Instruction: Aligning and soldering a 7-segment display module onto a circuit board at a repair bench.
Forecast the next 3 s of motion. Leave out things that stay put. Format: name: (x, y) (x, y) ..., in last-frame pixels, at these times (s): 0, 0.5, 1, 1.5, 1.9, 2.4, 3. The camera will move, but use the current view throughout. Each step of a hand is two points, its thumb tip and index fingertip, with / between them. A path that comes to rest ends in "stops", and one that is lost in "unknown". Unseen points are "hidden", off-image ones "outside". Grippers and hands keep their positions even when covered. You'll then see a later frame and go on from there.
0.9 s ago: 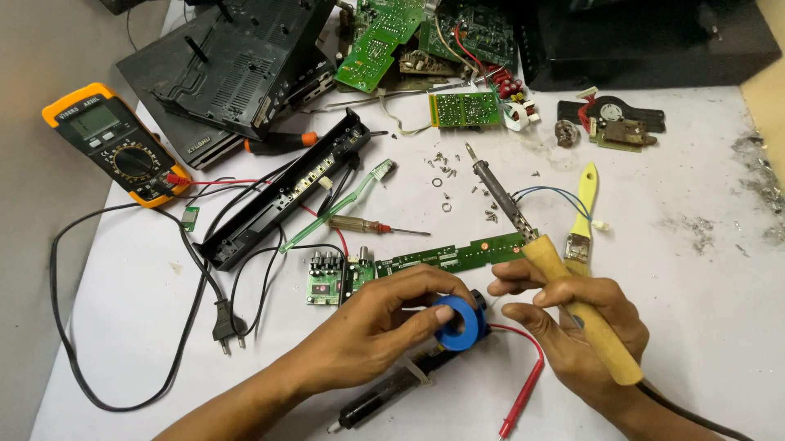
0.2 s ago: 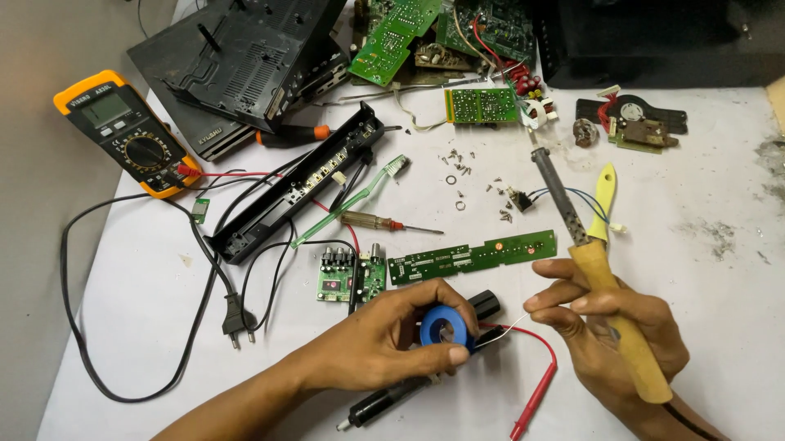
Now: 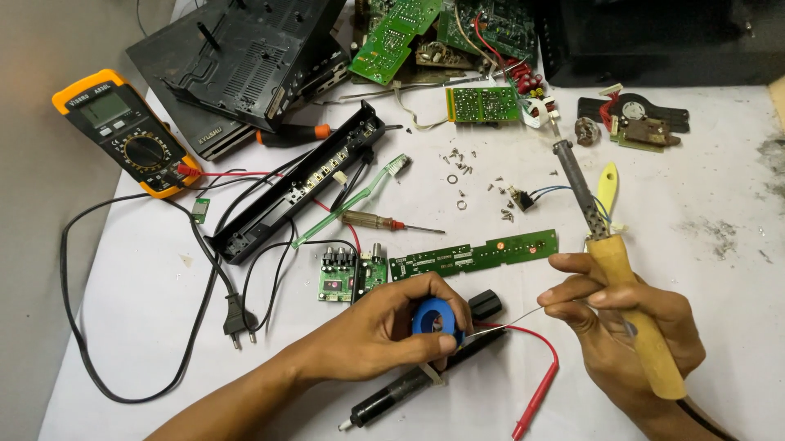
soldering iron with wooden handle: (614, 265) (604, 268) (644, 263) (661, 255) (628, 262) (616, 262) (586, 275)
blue spool of solder wire: (435, 323) (430, 328) (422, 328) (420, 324) (414, 329) (418, 334) (414, 337)
left hand: (455, 343)/(461, 328) (448, 338)/(455, 327) (427, 332)/(448, 306) (429, 329)/(454, 310) (454, 365)/(461, 335) (452, 361)/(458, 331) (468, 358)/(472, 347)
right hand: (561, 312)/(603, 303) (554, 321)/(594, 305) (582, 308)/(629, 298) (597, 292)/(652, 287) (571, 309)/(612, 297) (562, 310)/(604, 298) (544, 325)/(577, 312)

